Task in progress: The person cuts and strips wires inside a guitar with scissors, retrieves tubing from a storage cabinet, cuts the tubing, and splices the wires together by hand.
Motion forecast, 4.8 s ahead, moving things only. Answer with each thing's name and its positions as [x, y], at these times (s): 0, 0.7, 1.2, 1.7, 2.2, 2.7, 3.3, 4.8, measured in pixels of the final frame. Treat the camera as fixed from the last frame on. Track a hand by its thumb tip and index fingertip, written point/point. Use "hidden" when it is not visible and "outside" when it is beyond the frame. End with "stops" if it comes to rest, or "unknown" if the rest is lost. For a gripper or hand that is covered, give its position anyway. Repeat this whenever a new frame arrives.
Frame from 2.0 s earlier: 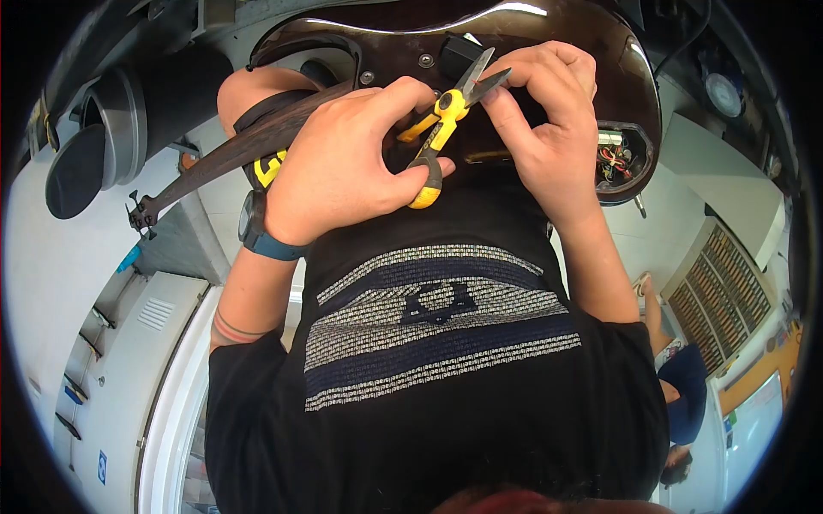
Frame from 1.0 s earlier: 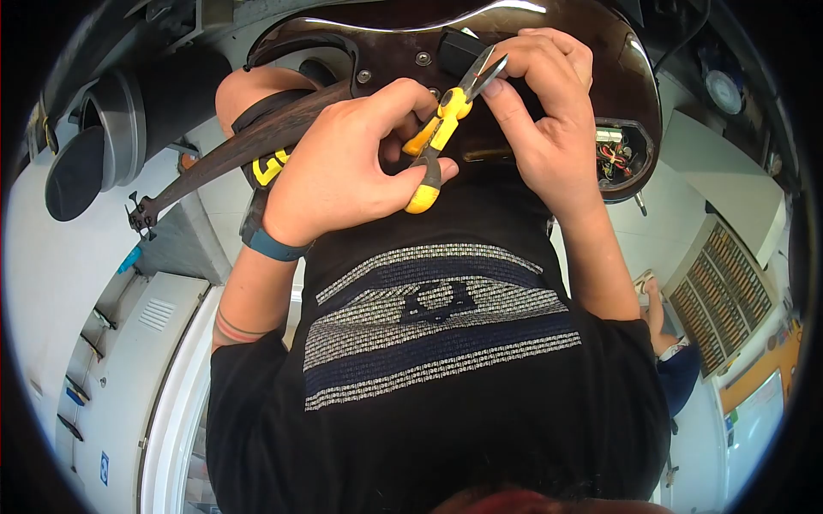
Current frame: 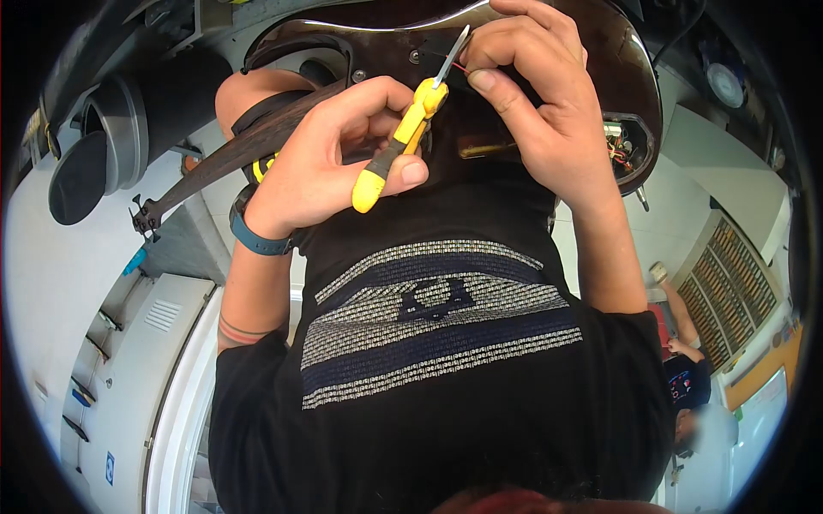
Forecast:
yellow-handled scissors: [422, 107] [318, 35] [359, 67] [444, 157] [474, 160] [248, 34] hidden hidden
dark brown bass guitar: [469, 109] [469, 109] [469, 109] [469, 109] [469, 109] [469, 109] [469, 109] [589, 130]
black battery box with wire leads: [445, 51] [459, 53] [486, 48] stops
left hand: [429, 179]/[426, 118] [337, 69]/[360, 34] [400, 123]/[383, 63] [434, 210]/[426, 153] [460, 214]/[445, 173] [273, 116]/[245, 20] unknown
right hand: [483, 79]/[486, 70] [510, 61]/[515, 49] [519, 114]/[527, 104] [515, 135]/[522, 133] [528, 143]/[537, 137] [519, 135]/[536, 125] unknown

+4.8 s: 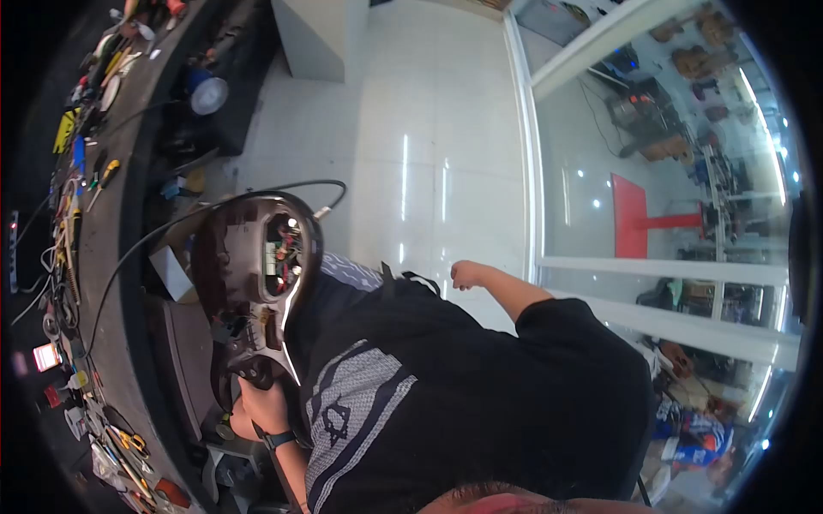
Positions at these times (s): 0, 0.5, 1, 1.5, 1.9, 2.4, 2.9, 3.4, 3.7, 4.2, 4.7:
dark brown bass guitar: [253, 289] [256, 289] [262, 290] [260, 288] [264, 288] [261, 289] [258, 286] [239, 293] [158, 331] [108, 330] [107, 335]
left hand: [269, 377]/[247, 366] [270, 380]/[250, 376] [269, 386]/[259, 386] [275, 389]/[261, 389] [271, 383]/[260, 386] [271, 385]/[259, 388] [274, 391]/[261, 390] [257, 413]/[246, 412] [192, 465]/[176, 462] [134, 444]/[124, 439] [132, 439]/[123, 432]
right hand: [454, 288]/[454, 285] [421, 231]/[423, 229] [389, 203]/[390, 204] [379, 184]/[378, 186] [341, 121]/[340, 123] [261, 151]/[261, 155] [232, 193]/[240, 197] [217, 183]/[224, 190] [132, 204]/[141, 223] [90, 227]/[100, 236] [89, 232]/[102, 237]

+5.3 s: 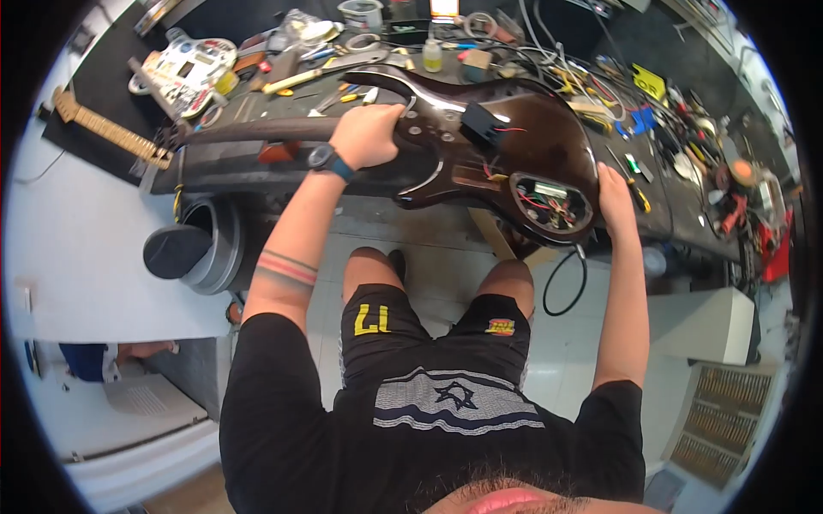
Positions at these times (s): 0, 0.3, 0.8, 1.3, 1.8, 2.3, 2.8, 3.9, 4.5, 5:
dark brown bass guitar: [499, 152] [501, 151] [506, 149] [553, 153] [553, 153] [553, 153] hidden hidden hidden hidden
left hand: [390, 135]/[396, 122] [389, 139]/[398, 119] [388, 147]/[413, 100] [524, 74]/[553, 53] [726, 329]/[740, 320] [714, 321]/[715, 319] [756, 326]/[761, 320] [746, 325]/[751, 318] stops
right hand: [601, 164]/[591, 173] [603, 165]/[590, 168] [612, 172]/[598, 169] [666, 246]/[671, 228] outside [663, 465]/[657, 464] [692, 428]/[690, 427] [680, 332]/[675, 335] [688, 340]/[688, 338] [679, 339]/[677, 337]

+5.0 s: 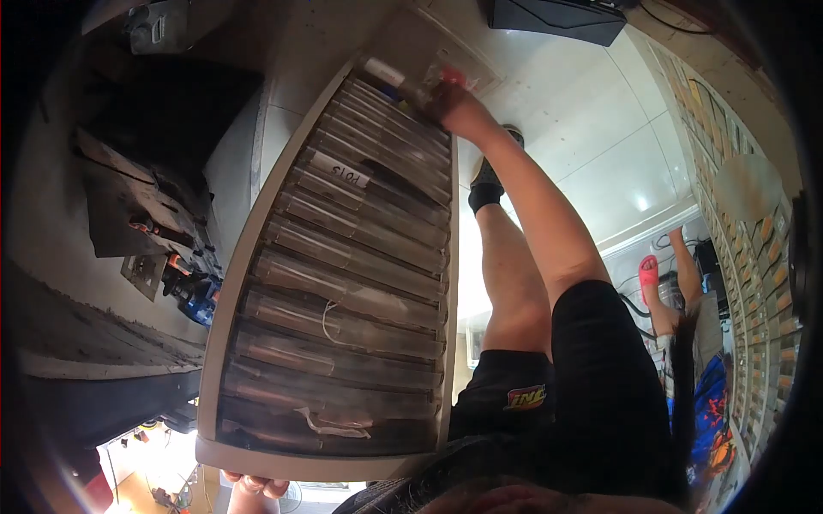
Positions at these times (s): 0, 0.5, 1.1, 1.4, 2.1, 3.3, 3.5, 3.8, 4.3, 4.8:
clear labeled drawer of colored tubing: [403, 90] [422, 71] [417, 80] [417, 80] [417, 80] [417, 80] [417, 80] [417, 80] [417, 80] [401, 99]
thin black heat-shrink tubing: hidden hidden hidden hidden hidden hidden hidden hidden [421, 105] [444, 78]
left hand: [293, 452]/[275, 468] [297, 458]/[277, 472] [302, 465]/[281, 478] [304, 464]/[282, 476] [306, 463]/[282, 472] [311, 461]/[283, 464] [313, 460]/[284, 463] [317, 452]/[289, 454] [313, 453]/[282, 452] [312, 462]/[277, 462]
right hand: [434, 107]/[432, 96] [482, 63]/[487, 50] [436, 69]/[438, 54] [432, 55]/[435, 50] [437, 59]/[442, 54] [463, 89]/[467, 80] [460, 95]/[464, 89] [441, 97]/[445, 94] [430, 104]/[438, 97] [448, 77]/[457, 70]

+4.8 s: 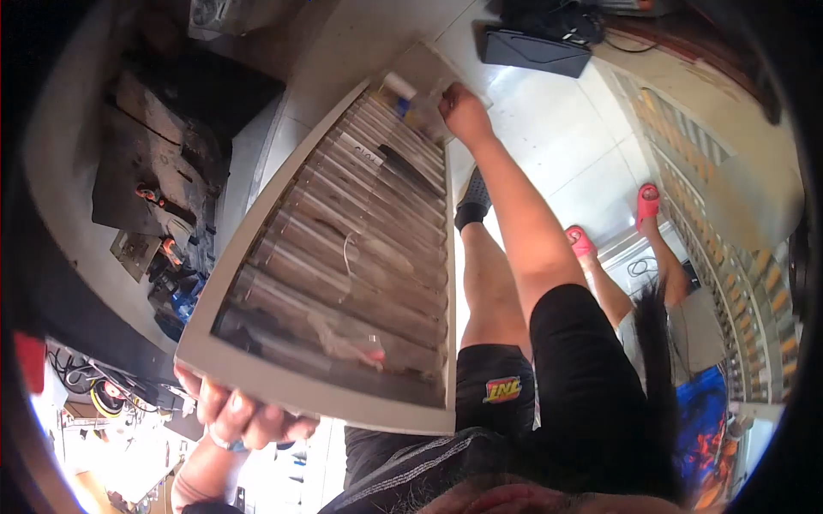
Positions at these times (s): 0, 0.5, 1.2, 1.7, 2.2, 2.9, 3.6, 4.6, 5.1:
clear labeled drawer of colored tubing: [414, 103] [463, 407] hidden hidden hidden hidden hidden hidden hidden
thin black heat-shrink tubing: [445, 98] [571, 309] outside outside outside [224, 478] [213, 447] [205, 432] [206, 436]
left hand: [306, 419]/[270, 397] [312, 436]/[280, 444] outside outside outside [227, 482]/[226, 480] [214, 448]/[213, 446] [206, 434]/[205, 432] [201, 435]/[201, 434]
right hand: [448, 97]/[455, 92] [565, 312]/[566, 307] outside outside outside [224, 476]/[226, 475] [213, 447]/[216, 447] [207, 432]/[206, 431] [206, 437]/[205, 437]

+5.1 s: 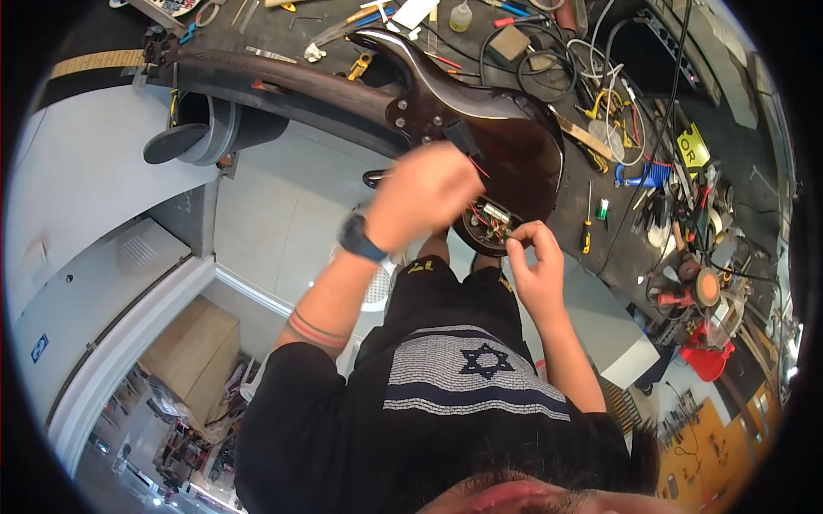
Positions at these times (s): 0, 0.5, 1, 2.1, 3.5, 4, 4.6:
yellow-handled scissors: [360, 64] [359, 45] [335, 25] [506, 360] [607, 400] [604, 411] [604, 416]
thin black heat-shrink tubing: [507, 235] [529, 256] [527, 258] [566, 329] [623, 402] [644, 410] [631, 418]
left hand: [466, 175]/[460, 169] [363, 62]/[348, 56] [340, 29]/[325, 33] [500, 374]/[511, 369] [593, 425]/[604, 402] [588, 436]/[600, 409] [590, 442]/[599, 413]
right hand: [513, 242]/[517, 241] [531, 261]/[533, 264] [528, 264]/[533, 264] [576, 327]/[572, 323] [623, 404]/[626, 399] [641, 416]/[647, 404] [630, 425]/[634, 409]

